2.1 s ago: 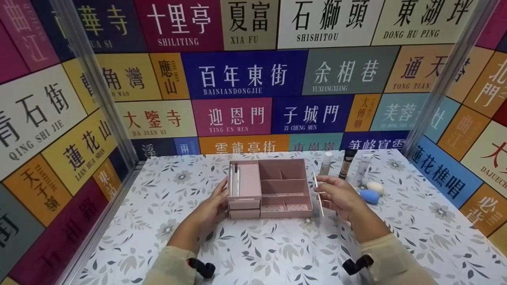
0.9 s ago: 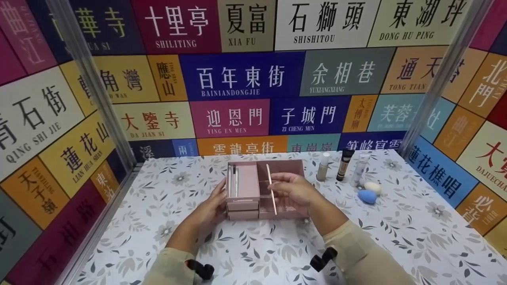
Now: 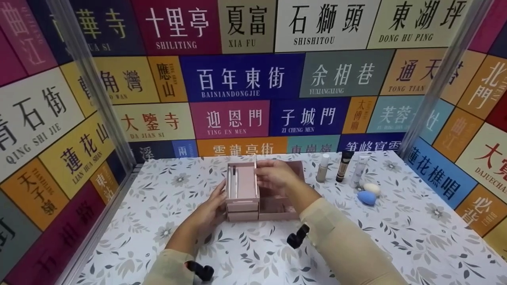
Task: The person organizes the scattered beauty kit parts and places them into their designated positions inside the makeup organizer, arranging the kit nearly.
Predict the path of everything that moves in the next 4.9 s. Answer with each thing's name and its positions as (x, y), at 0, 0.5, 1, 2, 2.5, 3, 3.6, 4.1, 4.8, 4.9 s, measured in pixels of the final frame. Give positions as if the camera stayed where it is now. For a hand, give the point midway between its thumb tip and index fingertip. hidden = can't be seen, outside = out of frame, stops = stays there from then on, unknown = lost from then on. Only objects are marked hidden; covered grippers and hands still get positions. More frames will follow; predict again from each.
right hand: (259, 165) (262, 166) (274, 169) (315, 172) (339, 176) (359, 178) (374, 182) (376, 188) (370, 190) (368, 190)

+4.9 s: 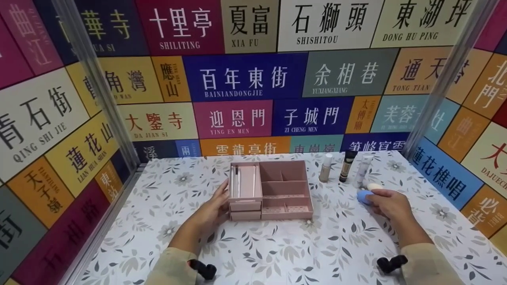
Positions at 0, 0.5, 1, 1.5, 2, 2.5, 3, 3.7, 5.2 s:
blue makeup sponge: (365, 196) (351, 192) (319, 190) (297, 189) (277, 195) (277, 201) (276, 206) stops
right hand: (372, 190) (357, 184) (328, 184) (307, 185) (287, 190) (285, 195) (284, 199) (284, 201) (334, 170)

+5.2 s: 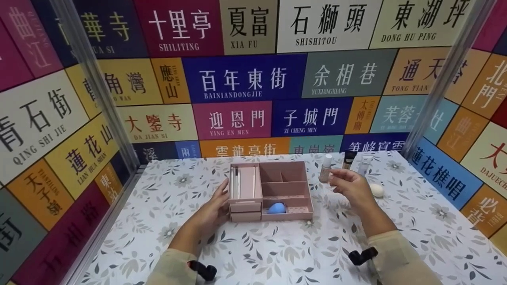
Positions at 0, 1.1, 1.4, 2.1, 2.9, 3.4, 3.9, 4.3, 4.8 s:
cream makeup sponge: (376, 190) (376, 190) (375, 190) (375, 190) (371, 190) (359, 186) (337, 184) (319, 184) (301, 186)
right hand: (334, 171) (381, 175) (386, 179) (384, 185) (378, 184) (367, 180) (346, 178) (327, 180) (310, 182)

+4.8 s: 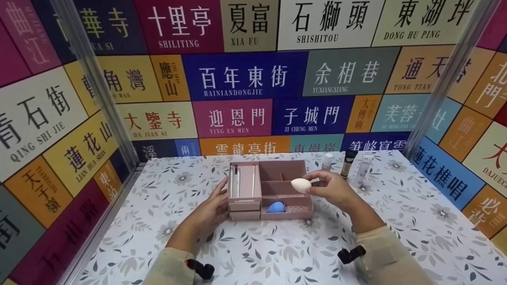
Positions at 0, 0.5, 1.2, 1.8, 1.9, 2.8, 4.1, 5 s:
cream makeup sponge: (301, 185) (300, 190) (298, 201) (298, 207) stops
right hand: (310, 182) (308, 186) (305, 197) (305, 201) (306, 199) (335, 165) (373, 155) (368, 155)

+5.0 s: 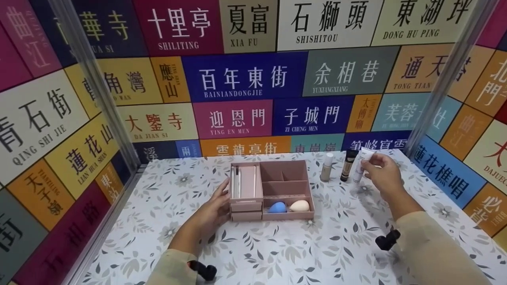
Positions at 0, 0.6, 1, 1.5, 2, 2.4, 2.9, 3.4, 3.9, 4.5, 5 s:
white cosmetic tube: (362, 165) (331, 158) (301, 158) (274, 162) (264, 166) stops
right hand: (369, 154) (338, 148) (309, 146) (282, 150) (271, 159) (272, 159) (287, 158) (304, 157) (331, 159) (355, 161) (360, 157)

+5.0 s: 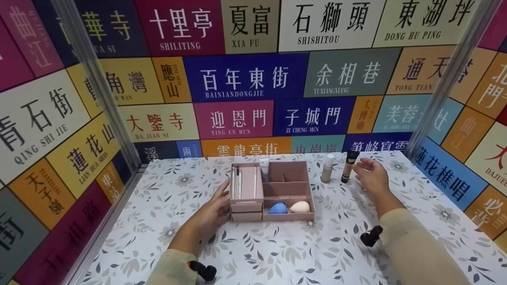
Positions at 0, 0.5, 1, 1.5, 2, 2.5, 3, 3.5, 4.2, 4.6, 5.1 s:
black and beige cosmetic tube: (349, 167) (348, 167) (348, 168) (345, 170) (328, 166) (301, 160) (281, 161) (278, 170) stops
right hand: (361, 158) (357, 155) (356, 156) (351, 156) (336, 152) (309, 146) (290, 149) (284, 162) (290, 159) (302, 159) (317, 161)

